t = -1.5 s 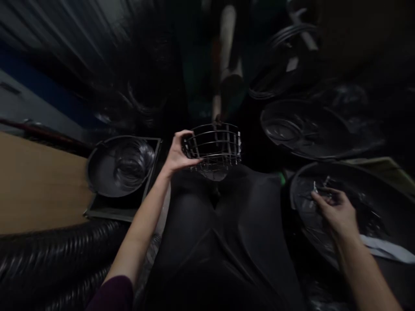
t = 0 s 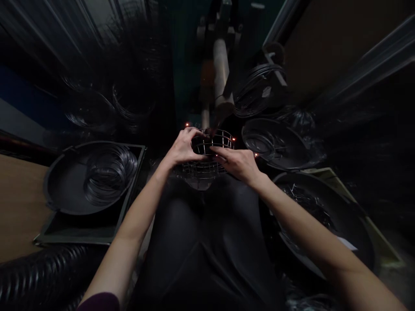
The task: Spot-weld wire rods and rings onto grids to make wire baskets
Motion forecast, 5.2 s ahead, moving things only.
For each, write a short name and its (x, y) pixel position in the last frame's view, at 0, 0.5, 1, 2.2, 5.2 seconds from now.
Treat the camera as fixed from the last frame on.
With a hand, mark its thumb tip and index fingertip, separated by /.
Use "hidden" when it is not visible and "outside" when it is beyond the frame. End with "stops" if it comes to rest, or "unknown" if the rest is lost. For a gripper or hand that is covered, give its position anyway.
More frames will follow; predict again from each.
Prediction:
round wire basket: (207, 154) (206, 148) (205, 142) (206, 153) (110, 303)
short wire rods: (213, 147) (214, 142) (252, 169) (212, 150) hidden
left hand: (205, 159)/(204, 140) (205, 147)/(202, 128) (192, 155)/(180, 126) (203, 163)/(205, 143) outside/(88, 309)
right hand: (216, 157)/(211, 152) (217, 143)/(218, 143) (260, 151)/(243, 167) (216, 161)/(209, 155) unknown

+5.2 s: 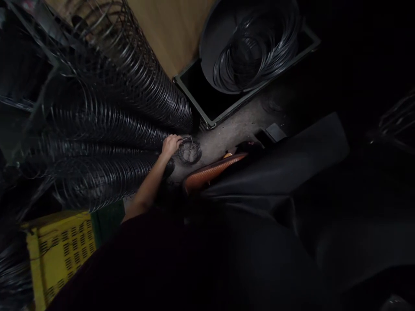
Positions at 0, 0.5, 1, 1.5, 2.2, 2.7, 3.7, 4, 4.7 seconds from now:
round wire grid basket frame: hidden hidden (359, 194) outside outside outside outside stops
left hand: (182, 142)/(183, 143) (196, 165)/(194, 163) (261, 127)/(255, 128) outside unknown

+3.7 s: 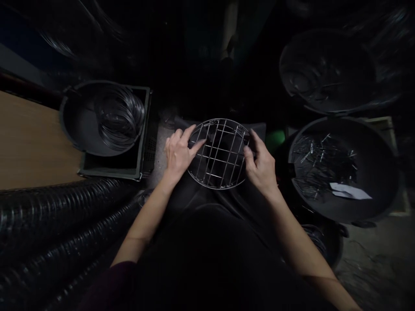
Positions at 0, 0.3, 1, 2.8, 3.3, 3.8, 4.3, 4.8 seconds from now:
wire ring: hidden hidden hidden hidden hidden (67, 94) (212, 157) (219, 155)
wire ring: hidden hidden hidden hidden hidden (304, 83) (218, 150) (220, 154)

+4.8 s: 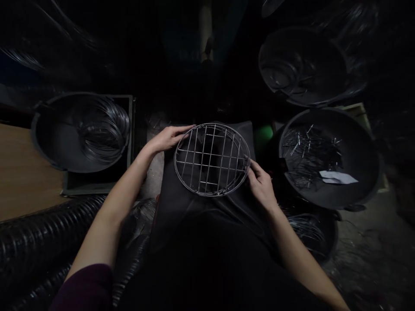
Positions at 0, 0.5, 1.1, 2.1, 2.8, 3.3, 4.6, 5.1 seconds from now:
round wire grid basket frame: (211, 160) (213, 159) (216, 153) (211, 160) (211, 155) (205, 156) (222, 140) (213, 137)
left hand: (191, 136)/(195, 127) (194, 135)/(199, 128) (191, 134)/(196, 131) (189, 138)/(194, 128) (193, 138)/(195, 130) (189, 136)/(190, 128) (214, 157)/(226, 125) (203, 151)/(196, 109)
right hand: (245, 166)/(243, 157) (240, 172)/(240, 157) (225, 194)/(237, 174) (249, 170)/(249, 157) (237, 177)/(241, 164) (208, 191)/(240, 169) unknown

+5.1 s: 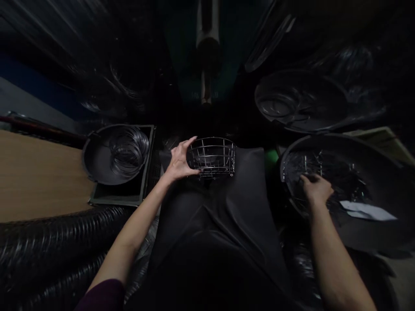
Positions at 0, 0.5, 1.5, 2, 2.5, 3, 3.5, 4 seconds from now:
round wire grid basket frame: (211, 158) (211, 157) (208, 130) (208, 127) (209, 124) (209, 121) (206, 115) (204, 108)
short wire rods: (310, 175) (281, 161) (206, 126) (208, 124) (210, 120) (209, 116) (208, 107) (217, 104)
left hand: (203, 170)/(196, 136) (200, 169)/(202, 140) (196, 146)/(195, 120) (197, 143)/(198, 117) (198, 139)/(199, 113) (198, 136)/(198, 112) (197, 127)/(199, 101) (197, 119)/(197, 93)

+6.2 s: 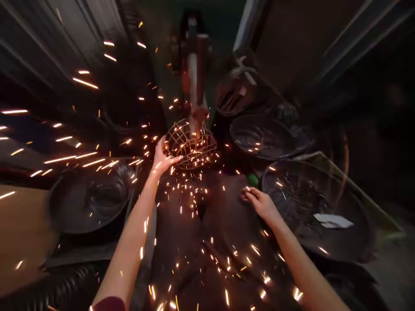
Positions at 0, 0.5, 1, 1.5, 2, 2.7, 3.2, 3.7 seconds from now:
round wire grid basket frame: (191, 144) (181, 151) (182, 162) (198, 181) (201, 169) (196, 153) (197, 154) (193, 151)
short wire rods: (245, 192) (222, 184) (188, 172) (193, 180) (199, 168) (199, 149) (204, 149) (202, 144)
left hand: (181, 157)/(164, 136) (177, 166)/(155, 143) (177, 176)/(166, 156) (194, 192)/(192, 172) (195, 181)/(192, 161) (196, 162)/(191, 142) (195, 157)/(189, 139) (191, 151)/(188, 133)
right hand: (245, 191)/(242, 190) (239, 193)/(236, 184) (186, 174)/(191, 172) (194, 183)/(197, 184) (205, 181)/(199, 169) (204, 158)/(198, 153) (206, 152)/(205, 151) (204, 145)/(206, 143)

